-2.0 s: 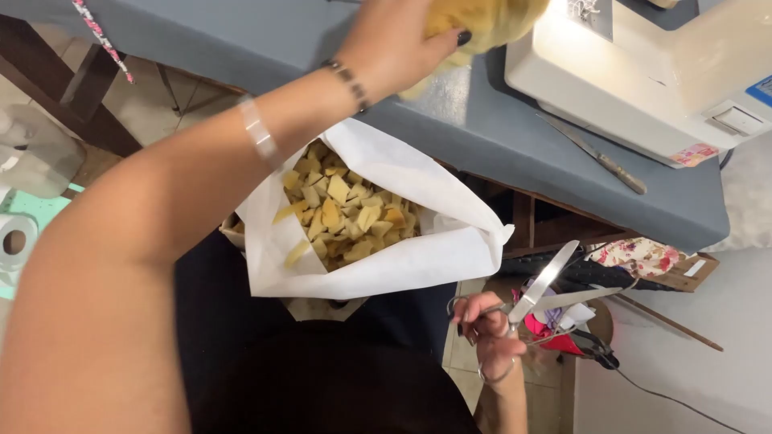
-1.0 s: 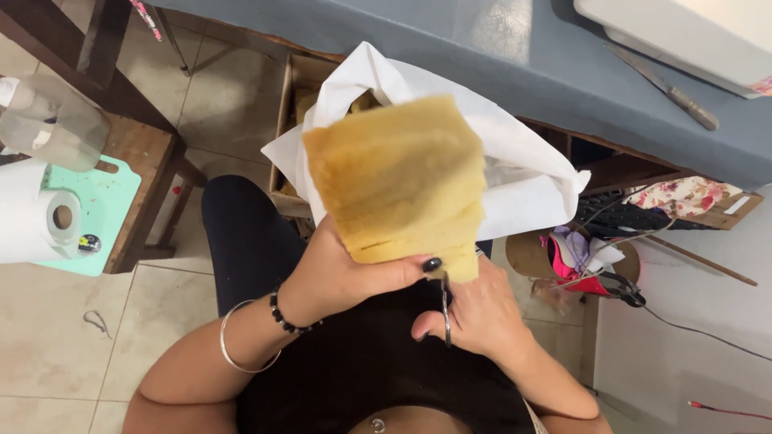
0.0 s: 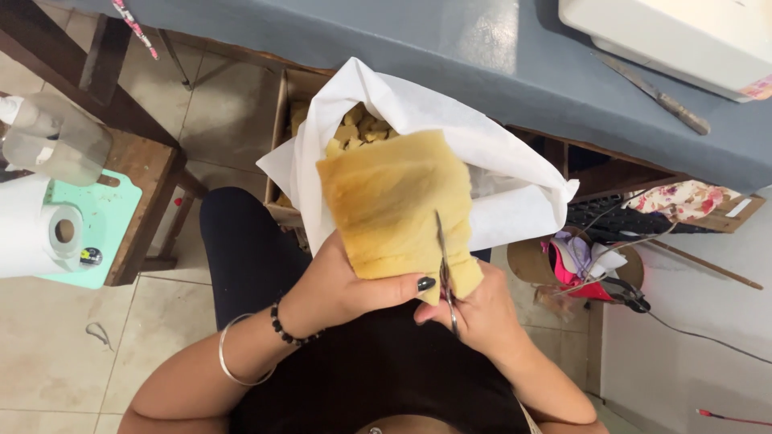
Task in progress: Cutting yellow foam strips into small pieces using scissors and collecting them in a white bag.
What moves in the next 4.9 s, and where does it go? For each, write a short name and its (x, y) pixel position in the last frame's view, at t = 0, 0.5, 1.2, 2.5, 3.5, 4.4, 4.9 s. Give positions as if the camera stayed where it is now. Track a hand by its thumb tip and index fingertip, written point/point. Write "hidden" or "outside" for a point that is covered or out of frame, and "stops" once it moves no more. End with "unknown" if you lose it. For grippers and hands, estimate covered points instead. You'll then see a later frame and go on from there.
metal scissors: (445, 271) (461, 262) (474, 251) (487, 222) (508, 222) (587, 272) (464, 272)
yellow foam sheet: (396, 211) (408, 216) (381, 225) (424, 255) (450, 264) (481, 9) (481, 9)
yellow foam strip: hidden hidden hidden hidden (596, 115) (456, 97) (387, 88)
left hand: (418, 286)/(422, 228) (405, 227)/(392, 173) (367, 193)/(363, 165) (339, 188)/(409, 224) (405, 218)/(513, 184) unknown
right hand: (416, 317)/(443, 297) (446, 313)/(465, 283) (459, 299)/(479, 265) (469, 258)/(552, 251) (498, 256)/(563, 228) (630, 333)/(538, 315) (467, 327)/(438, 308)

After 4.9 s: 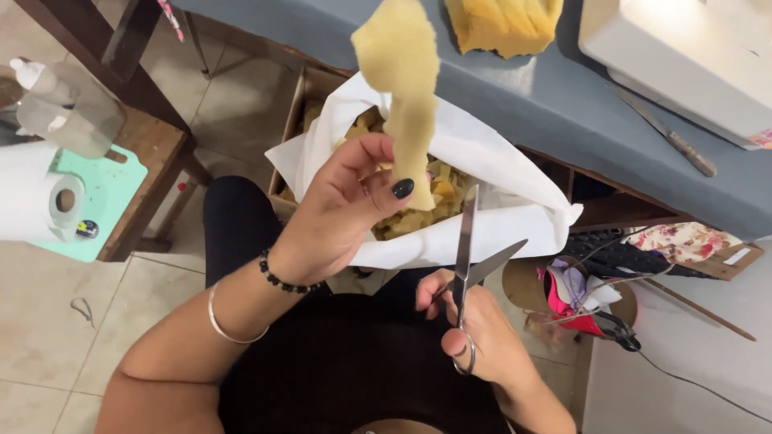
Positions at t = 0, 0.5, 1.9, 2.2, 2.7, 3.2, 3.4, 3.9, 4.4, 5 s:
metal scissors: (462, 283) (425, 283) (425, 257) (416, 274) (421, 261) (416, 269) (419, 255) (422, 270) (419, 248) (408, 257)
yellow foam strip: (408, 90) (333, 209) (336, 226) (326, 198) (336, 199) (368, 246) (363, 251) (375, 222) (386, 235) (381, 227)
left hand: (406, 192)/(406, 161) (398, 242)/(396, 217) (368, 226)/(359, 204) (364, 211)/(348, 187) (365, 219)/(358, 181) (379, 243)/(391, 225) (382, 248)/(391, 222) (356, 224)/(374, 217) (377, 283)/(402, 251) (370, 235)/(381, 216)
right hand: (460, 337)/(430, 318) (416, 334)/(412, 314) (411, 289)/(427, 325) (427, 308)/(408, 320) (409, 290)/(425, 328) (420, 304)/(403, 313) (412, 292)/(418, 316) (432, 305)/(408, 318) (407, 283)/(416, 320) (408, 296)/(408, 315)

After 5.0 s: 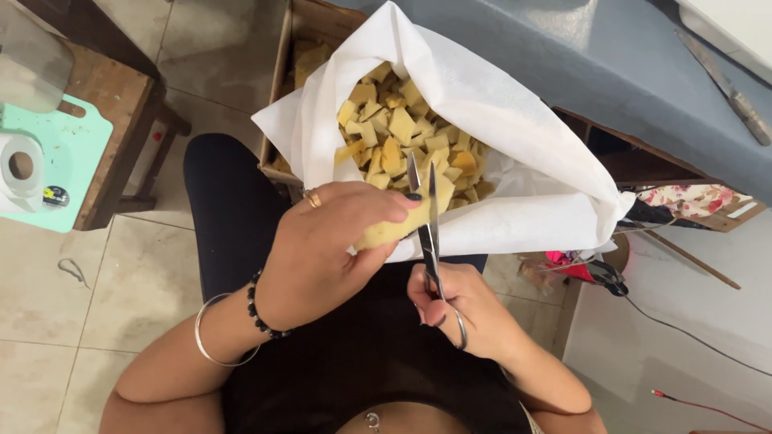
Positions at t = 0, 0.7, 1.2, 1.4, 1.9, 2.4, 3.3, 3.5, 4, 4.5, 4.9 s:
metal scissors: (431, 253) (430, 266) (435, 263) (427, 266) (437, 256) (427, 253) (424, 255) (425, 245) (610, 288) (623, 278) (632, 297)
yellow foam strip: (401, 222) (429, 206) (403, 199) (419, 213) (403, 202) (418, 203) (424, 198) (418, 199) hidden hidden hidden
left hand: (386, 229)/(402, 212) (413, 237)/(419, 214) (388, 220)/(387, 195) (394, 229)/(416, 214) (391, 224)/(404, 199) (407, 219)/(413, 193) (397, 207)/(412, 203) (400, 199)/(407, 198) (436, 159)/(432, 175) (477, 175)/(462, 202) outside
right hand: (437, 310)/(428, 312) (442, 321)/(416, 308) (451, 320)/(423, 308) (441, 326)/(410, 306) (447, 310)/(430, 310) (431, 309)/(422, 305) (432, 309)/(422, 308) (416, 288)/(434, 318) (658, 357)/(561, 304) (663, 337)/(555, 308) (632, 345)/(560, 307)

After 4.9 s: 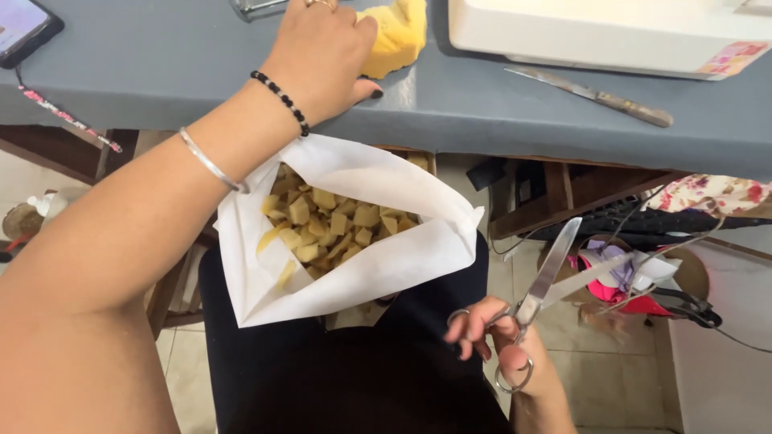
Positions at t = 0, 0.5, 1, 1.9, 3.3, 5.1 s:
metal scissors: (527, 310) (450, 332) (369, 349) (367, 336) (368, 322) (356, 200)
yellow foam sheet: (392, 39) (329, 82) (258, 244) (258, 254) (248, 308) (282, 243)
left hand: (371, 80)/(354, 45) (312, 115)/(310, 40) (293, 320)/(291, 313) (287, 316)/(281, 306) (257, 319)/(258, 257) (246, 157)/(260, 164)
right hand: (520, 359)/(474, 336) (449, 397)/(418, 355) (326, 383)/(363, 314) (337, 376)/(377, 342) (336, 370)/(383, 338) (354, 235)/(377, 166)

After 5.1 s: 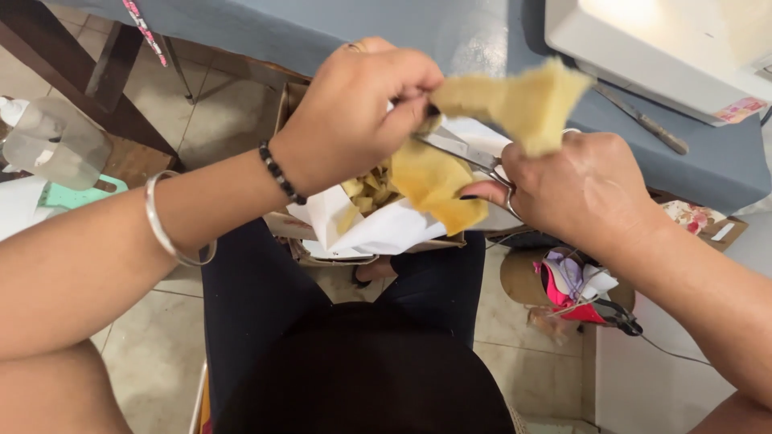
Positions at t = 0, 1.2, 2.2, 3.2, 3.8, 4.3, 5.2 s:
metal scissors: (480, 160) (566, 43) hidden (557, 156) (447, 250) (457, 234) (469, 235)
yellow foam sheet: (434, 183) (493, 179) (428, 171) (436, 45) stops
yellow foam strip: (513, 99) (556, 2) hidden (445, 178) (415, 267) (378, 261) (343, 249)
left hand: (424, 94)/(432, 104) (464, 103)/(453, 57) (394, 117)/(400, 99) (424, 199)/(449, 164) (406, 223)/(402, 230) (379, 211)/(386, 218) (374, 217)/(371, 194)
right hand: (468, 192)/(513, 132) (454, 87)/(470, 97) unknown

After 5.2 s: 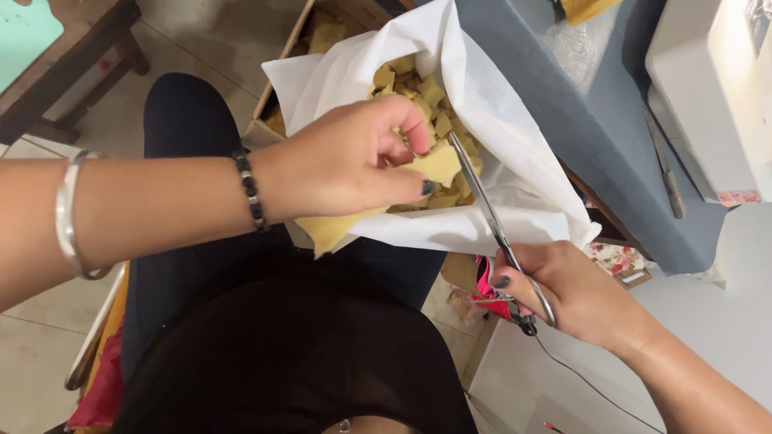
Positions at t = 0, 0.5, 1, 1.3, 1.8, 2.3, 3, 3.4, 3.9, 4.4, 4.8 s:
metal scissors: (501, 239) (491, 243) (498, 244) (491, 248) (494, 248) (489, 239) (490, 252) (475, 242) (473, 251) (491, 255) (475, 249)
yellow foam strip: (368, 212) (391, 227) (418, 173) (443, 196) (417, 173) (434, 188) (445, 167) (449, 189) (453, 194) (434, 176) (453, 199)
left hand: (422, 189)/(422, 157) (454, 208)/(428, 168) (401, 194)/(406, 161) (426, 209)/(436, 178) (389, 191)/(395, 176) (402, 213)/(438, 184) (408, 173)/(417, 180) (425, 186)/(434, 196) (439, 185)/(438, 196) (407, 157)/(416, 172) (425, 208)/(460, 150)
right hand: (501, 269)/(510, 305) (488, 276)/(501, 305) (501, 285)/(513, 308) (487, 283)/(498, 304) (497, 286)/(507, 314) (490, 271)/(503, 309) (493, 304)/(489, 314) (481, 282)/(488, 308) (481, 295)/(481, 306) (507, 306)/(508, 319) (496, 311)/(502, 312)

